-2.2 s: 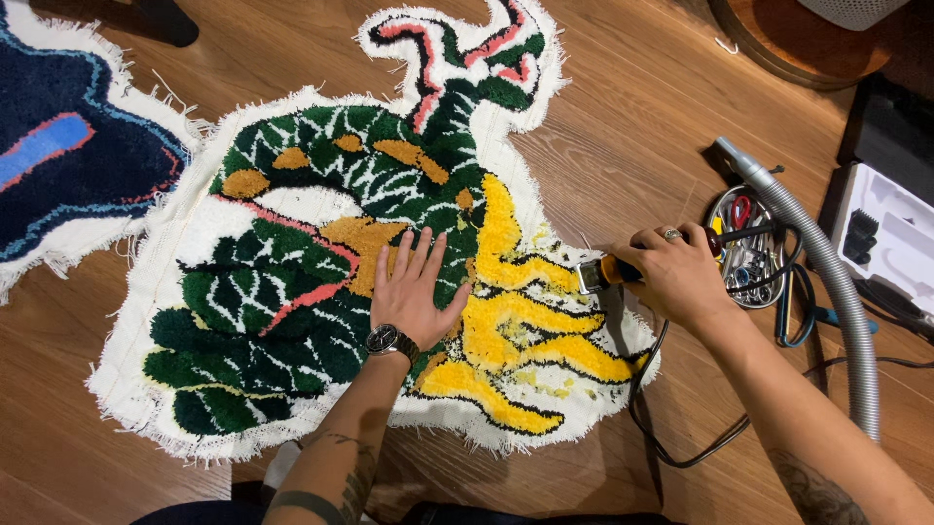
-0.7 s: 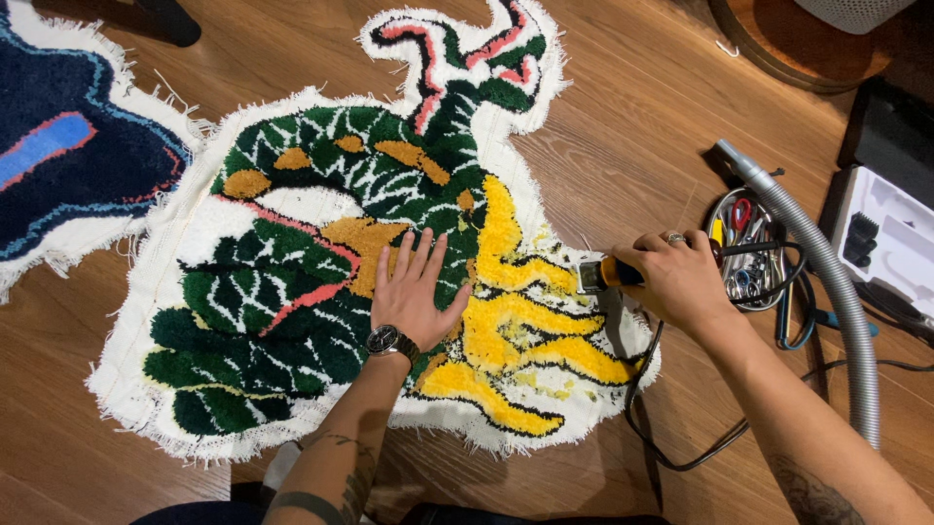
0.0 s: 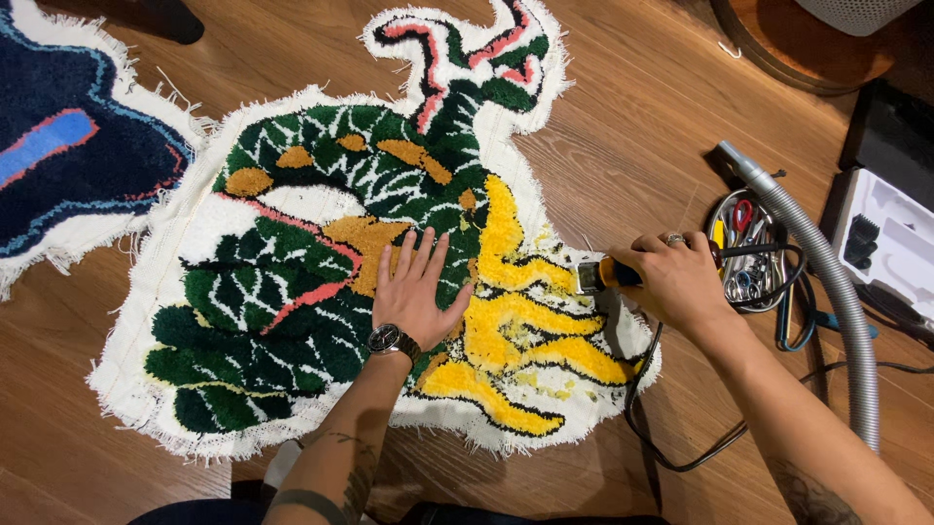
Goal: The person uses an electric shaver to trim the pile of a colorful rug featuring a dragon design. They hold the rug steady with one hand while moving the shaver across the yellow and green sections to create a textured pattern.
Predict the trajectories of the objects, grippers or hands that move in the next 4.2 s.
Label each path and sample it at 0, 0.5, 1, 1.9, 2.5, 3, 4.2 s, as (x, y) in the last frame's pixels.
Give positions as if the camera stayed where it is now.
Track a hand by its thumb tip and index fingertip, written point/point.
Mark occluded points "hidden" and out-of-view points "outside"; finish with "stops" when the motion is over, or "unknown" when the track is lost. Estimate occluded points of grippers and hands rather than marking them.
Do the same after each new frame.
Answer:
blue and gold electric shaver: (617, 271) (619, 271) (612, 272) (622, 292) (612, 287) (600, 293) (616, 273)
right hand: (622, 292)/(613, 261) (620, 293)/(620, 267) (612, 293)/(612, 267) (625, 317)/(622, 277) (611, 311)/(612, 273) (608, 316)/(603, 286) (616, 297)/(612, 261)

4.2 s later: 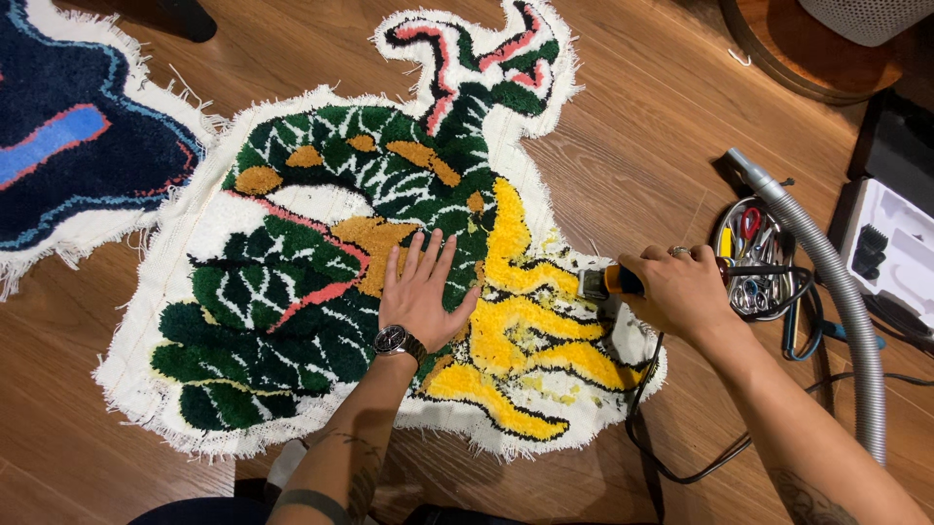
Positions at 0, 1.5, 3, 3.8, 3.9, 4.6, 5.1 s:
blue and gold electric shaver: (623, 279) (605, 271) (609, 272) (597, 265) (595, 265) (597, 257) (596, 255)
right hand: (623, 303)/(620, 266) (599, 292)/(601, 259) (605, 294)/(606, 261) (592, 288)/(592, 256) (591, 288)/(590, 254) (596, 276)/(594, 248) (595, 273)/(593, 246)

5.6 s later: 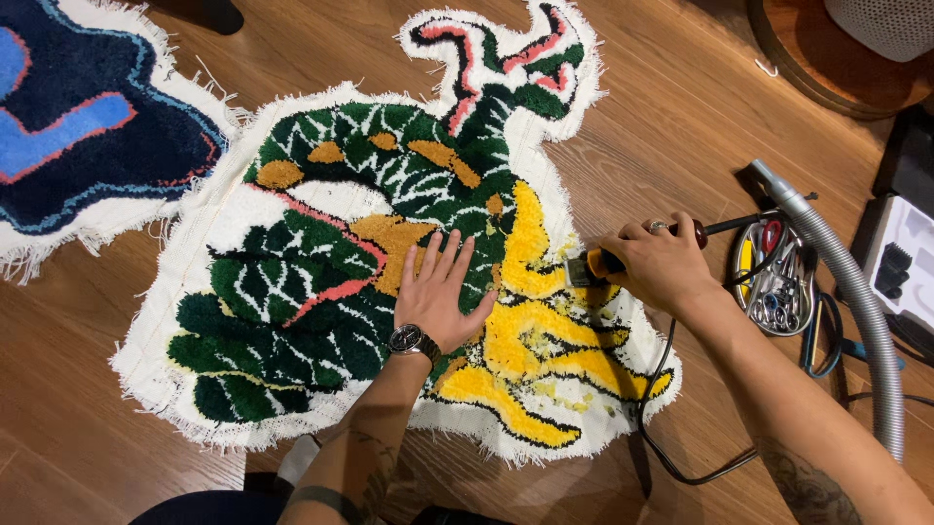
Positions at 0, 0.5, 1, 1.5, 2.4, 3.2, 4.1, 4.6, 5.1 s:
blue and gold electric shaver: (609, 261) (612, 262) (609, 262) (615, 260) (609, 260) (604, 252) (613, 264) (615, 286) (605, 282)
right hand: (607, 277)/(607, 251) (612, 279)/(609, 249) (606, 280)/(607, 252) (612, 274)/(613, 247) (610, 276)/(610, 248) (606, 264)/(597, 236) (613, 282)/(616, 257) (611, 307)/(614, 274) (606, 304)/(604, 265)

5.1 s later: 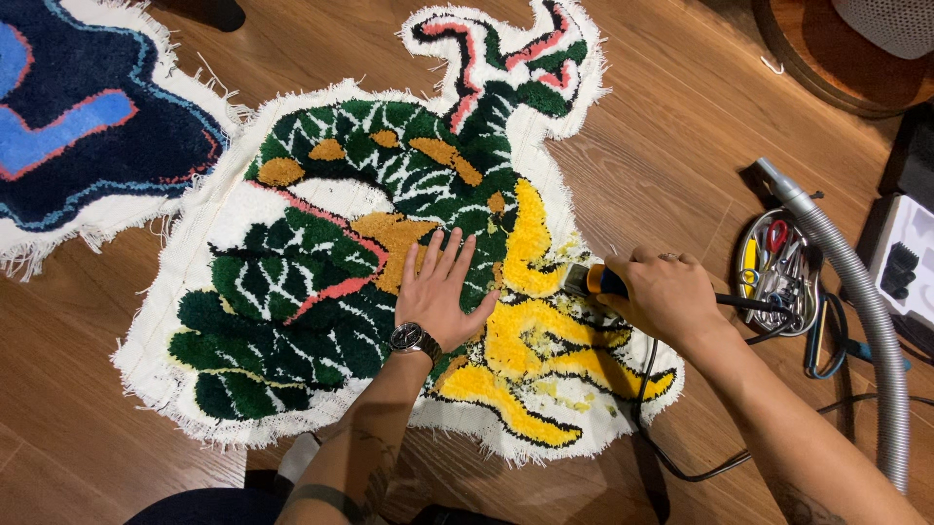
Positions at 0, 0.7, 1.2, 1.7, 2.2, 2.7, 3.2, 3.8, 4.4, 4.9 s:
blue and gold electric shaver: (607, 281) (612, 261) (606, 278) (603, 273) (608, 274) (604, 272) (600, 268) (609, 275) (600, 274) (597, 270)
right hand: (608, 303)/(607, 264) (611, 283)/(626, 261) (603, 298)/(617, 275) (601, 293)/(614, 275) (603, 290)/(623, 275) (595, 289)/(620, 274) (588, 286)/(618, 273) (603, 292)/(619, 274) (596, 294)/(609, 273) (591, 289)/(610, 272)

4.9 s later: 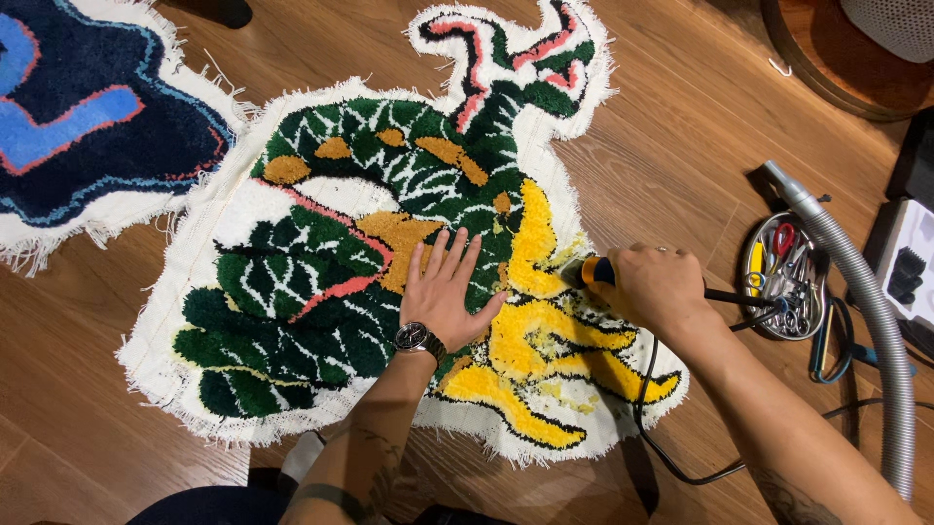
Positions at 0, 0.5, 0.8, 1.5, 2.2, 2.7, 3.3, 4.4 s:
blue and gold electric shaver: (603, 271) (624, 259) (618, 259) (611, 258) (605, 259) (615, 260) (607, 259) (602, 261)
right hand: (596, 290)/(616, 273) (621, 278)/(626, 253) (616, 274)/(616, 246) (611, 271)/(605, 245) (602, 271)/(598, 244) (610, 275)/(607, 244) (602, 272)/(599, 244) (599, 273)/(595, 245)

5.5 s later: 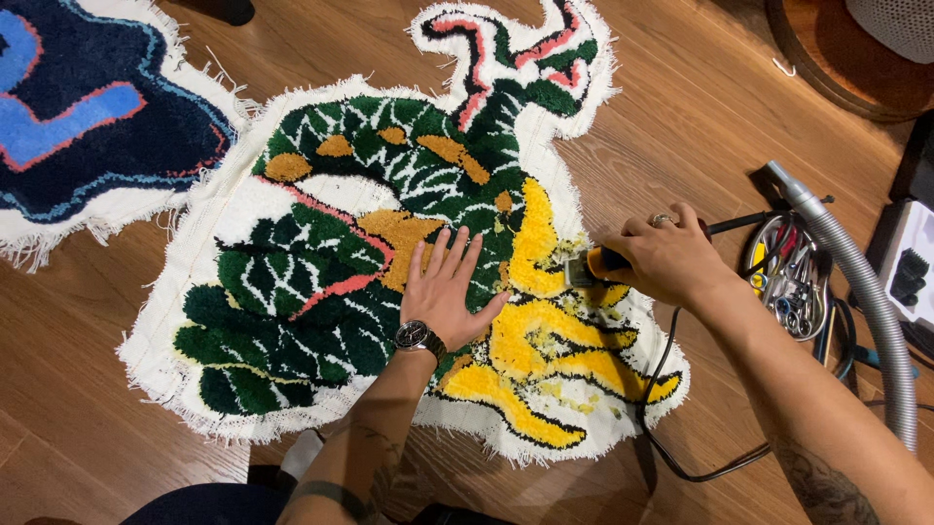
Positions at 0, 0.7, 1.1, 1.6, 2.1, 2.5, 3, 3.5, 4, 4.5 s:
blue and gold electric shaver: (607, 261) (622, 259) (672, 306) (686, 292) (683, 288) (679, 287) (680, 289) (678, 289) (673, 293) (683, 289)
right hand: (603, 275)/(602, 245) (624, 282)/(627, 250) (666, 324)/(679, 296) (695, 309)/(688, 270) (690, 309)/(685, 267) (686, 309)/(681, 267) (687, 312)/(681, 269) (689, 311)/(676, 264) (678, 316)/(672, 270) (689, 312)/(684, 268)

